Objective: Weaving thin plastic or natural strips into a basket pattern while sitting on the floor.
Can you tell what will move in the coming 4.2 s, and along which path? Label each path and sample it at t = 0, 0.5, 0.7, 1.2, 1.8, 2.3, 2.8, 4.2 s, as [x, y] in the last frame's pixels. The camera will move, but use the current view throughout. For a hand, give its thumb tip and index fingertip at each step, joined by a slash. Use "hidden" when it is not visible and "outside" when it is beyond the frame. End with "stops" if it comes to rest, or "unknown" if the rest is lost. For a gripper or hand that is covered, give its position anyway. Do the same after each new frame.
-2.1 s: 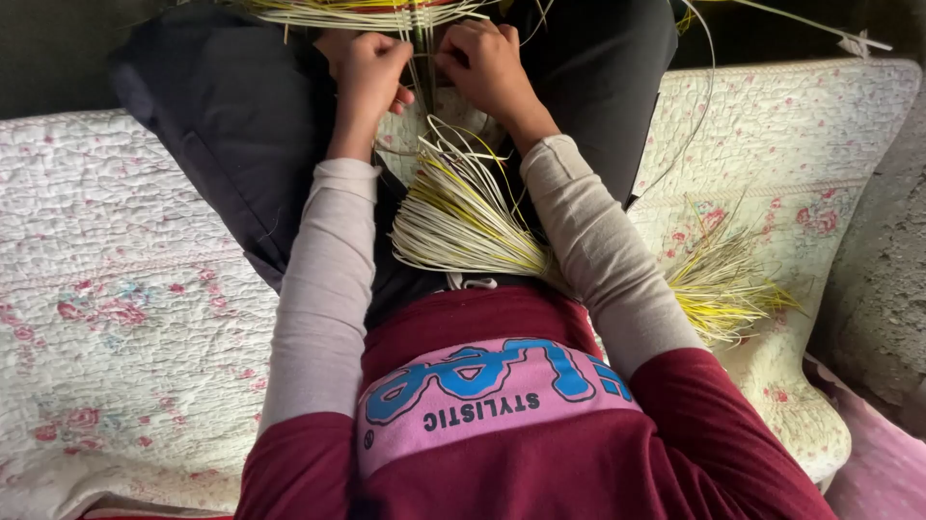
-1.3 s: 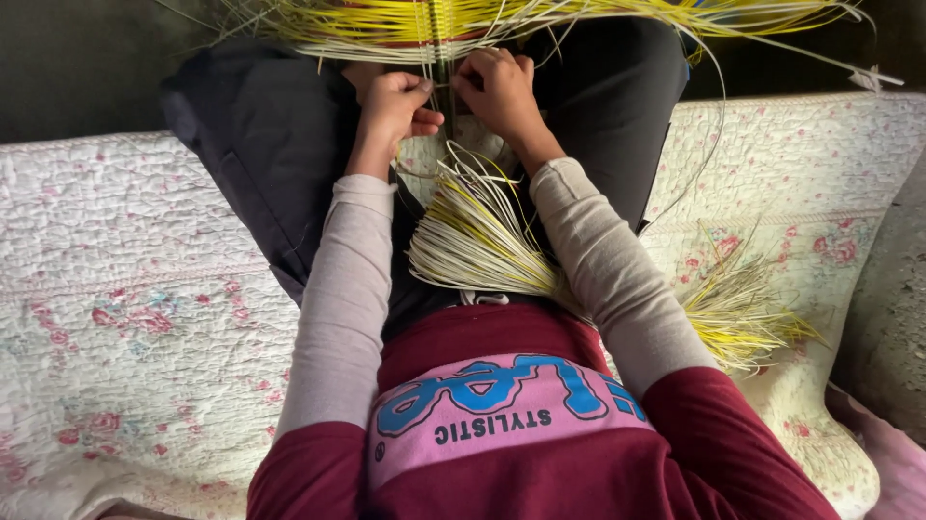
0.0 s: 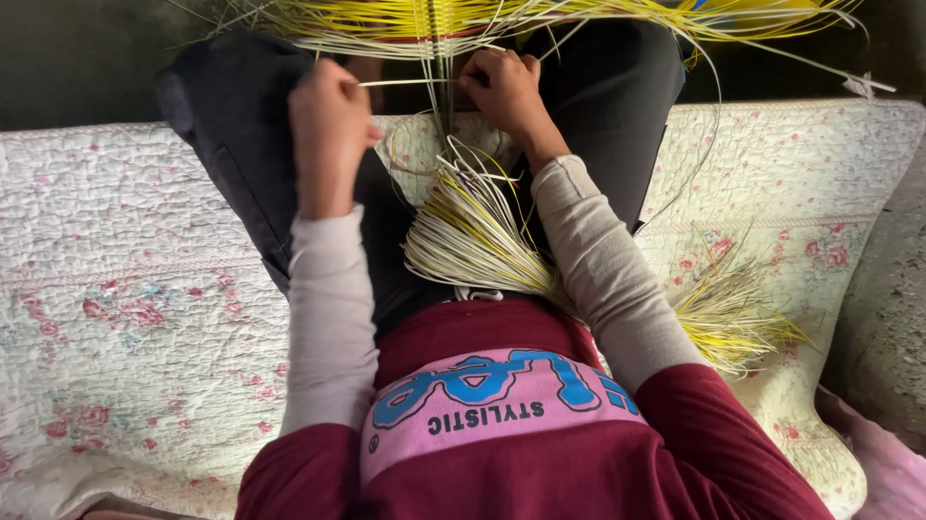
left hand: [357, 88]/[354, 95] [423, 72]/[416, 85] [419, 79]/[410, 88] [431, 76]/[418, 84] [408, 76]/[408, 85] [418, 80]/[417, 89] [408, 79]/[407, 84] [397, 79]/[398, 89]

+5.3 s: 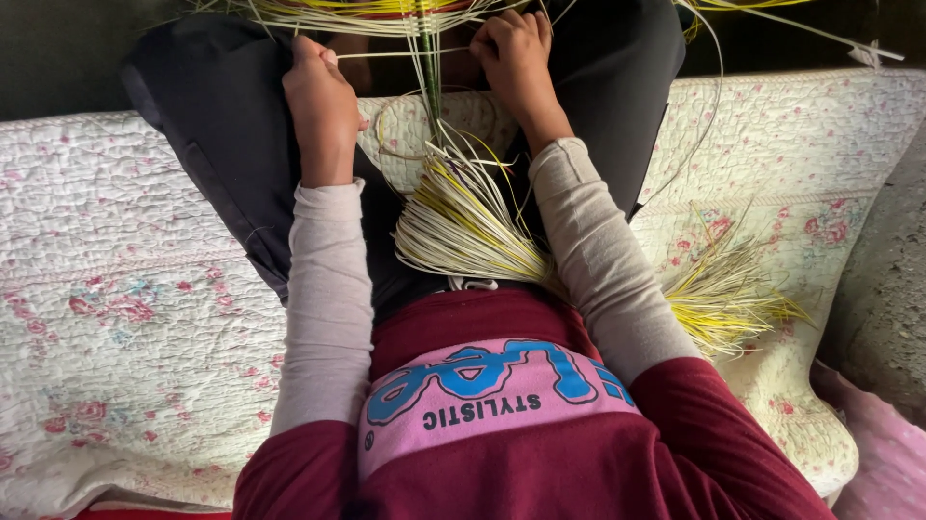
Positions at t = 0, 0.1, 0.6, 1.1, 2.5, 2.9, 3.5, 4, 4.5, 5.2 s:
thin white weaving strip: [417, 53] [417, 54] [430, 36] hidden hidden hidden hidden hidden hidden hidden
left hand: [327, 59]/[331, 62] [328, 56]/[332, 66] [410, 42]/[418, 52] [422, 75]/[422, 79] [420, 68]/[397, 38] [419, 83]/[398, 39] [432, 89]/[395, 35] [435, 85]/[396, 32] [426, 82]/[435, 74] [542, 147]/[528, 150]
right hand: [479, 46]/[481, 45] [479, 45]/[481, 45] [454, 44]/[445, 42] [442, 70]/[442, 80] [452, 100]/[436, 69] [452, 102]/[439, 78] [458, 92]/[447, 76] [451, 82]/[452, 71] [460, 52]/[451, 41] [497, 9]/[486, 2]

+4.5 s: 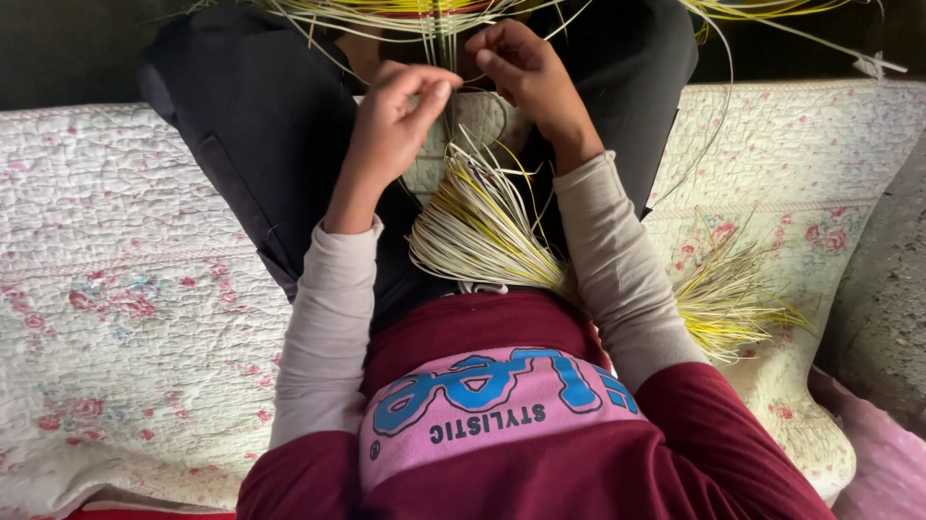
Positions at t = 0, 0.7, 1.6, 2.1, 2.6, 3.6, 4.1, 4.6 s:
thin white weaving strip: hidden [565, 156] [396, 72] [373, 75] [421, 49] [475, 40] [480, 34] [463, 56]
left hand: [449, 90]/[458, 82] [561, 160]/[546, 161] [93, 11]/outside outside [239, 5]/[233, 8] [459, 67]/[468, 47] [465, 71]/[471, 49] [446, 69]/[447, 51]
right hand: [482, 59]/[473, 48] [524, 19]/[513, 11] [572, 121]/[528, 141] [691, 130]/[646, 135] [652, 30]/outside [482, 51]/[466, 30] [479, 51]/[477, 39] [477, 84]/[488, 71]

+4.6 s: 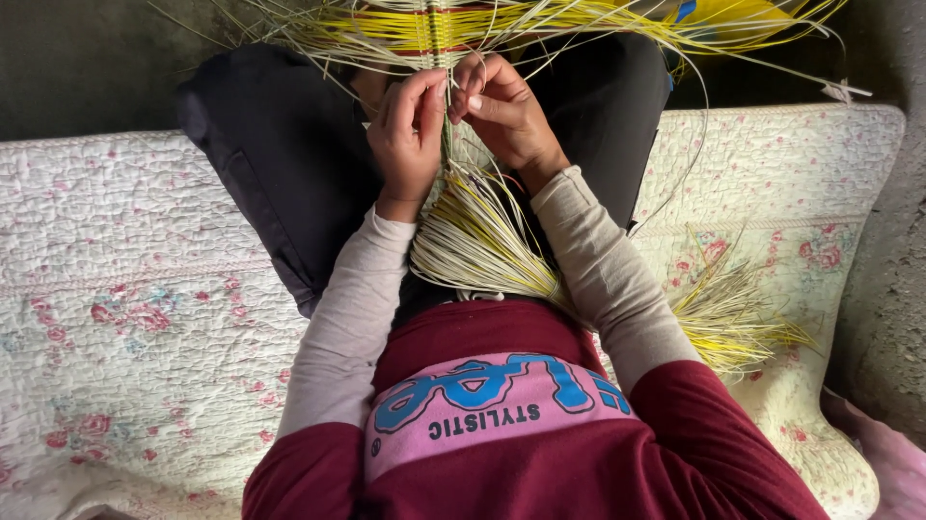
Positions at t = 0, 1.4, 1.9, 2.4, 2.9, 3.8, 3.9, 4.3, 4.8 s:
thin white weaving strip: [454, 78] [434, 78] [447, 73] [455, 66] [338, 113] [435, 76] [433, 71] [465, 103] [436, 108]
left hand: [440, 90]/[439, 74] [410, 74]/[389, 42] [440, 86]/[448, 70] [424, 74]/[423, 77] [417, 79]/[417, 66] [426, 80]/[422, 66] [423, 77]/[424, 60] [386, 69]/[384, 64] [418, 84]/[424, 90]
right hand: [469, 103]/[478, 91] [444, 96]/[445, 97] [457, 91]/[454, 82] [482, 62]/[484, 56] [478, 68]/[489, 8] [445, 90]/[439, 70] [441, 105]/[433, 61] [578, 22]/[591, 17] [441, 97]/[428, 71]

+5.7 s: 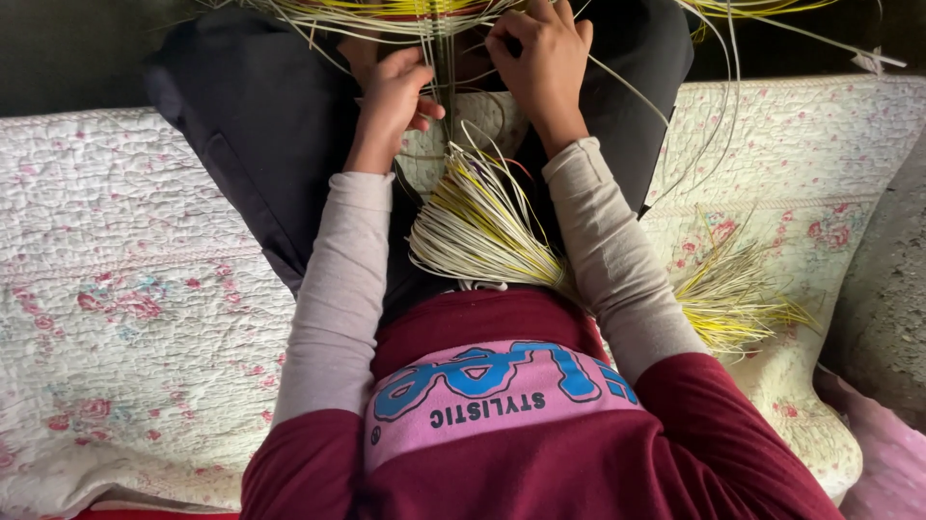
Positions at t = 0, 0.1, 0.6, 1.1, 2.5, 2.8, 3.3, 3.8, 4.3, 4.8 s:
left hand: [426, 72]/[426, 55] [431, 77]/[438, 54] [433, 79]/[432, 44] [432, 80]/[435, 44] [430, 80]/[431, 45] [426, 81]/[426, 46] [427, 78]/[426, 46] [425, 82]/[421, 47] [430, 72]/[414, 48] [430, 75]/[409, 36]
right hand: [493, 39]/[499, 39] [501, 40]/[506, 37] [487, 58]/[494, 59] [488, 59]/[493, 60] [490, 63]/[491, 57] [484, 64]/[487, 60] [481, 61]/[484, 57] [476, 65]/[481, 62] stops

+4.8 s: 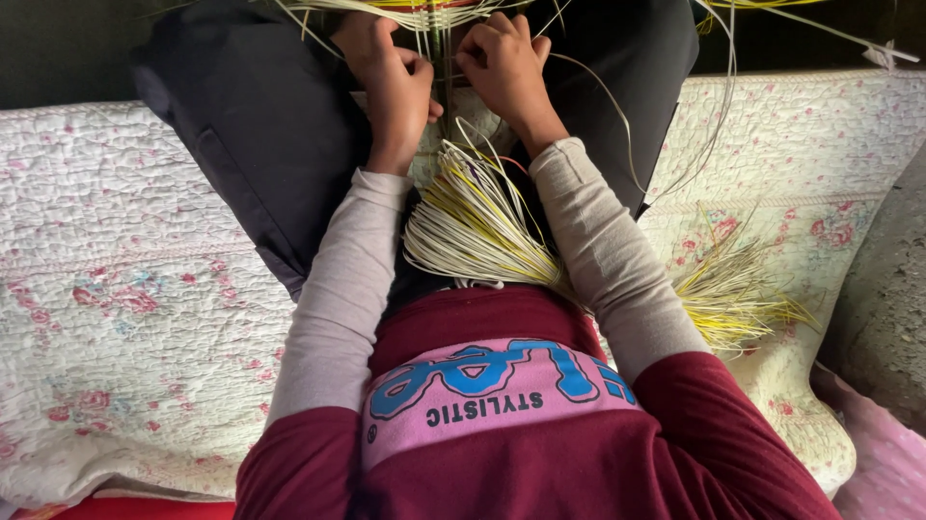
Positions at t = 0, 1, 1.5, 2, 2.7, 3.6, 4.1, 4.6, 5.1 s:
thin white weaving strip: [446, 75] [405, 62] [408, 64] [409, 56] [429, 55] [420, 60] [411, 58] [415, 65] [426, 64]
left hand: [423, 68]/[401, 28] [185, 68]/[50, 65] [339, 73]/[342, 68] [355, 69]/[363, 64] [397, 66]/[408, 64] [384, 61]/[392, 70] [365, 63]/[370, 71] [371, 84]/[381, 83] [401, 58]/[400, 56]

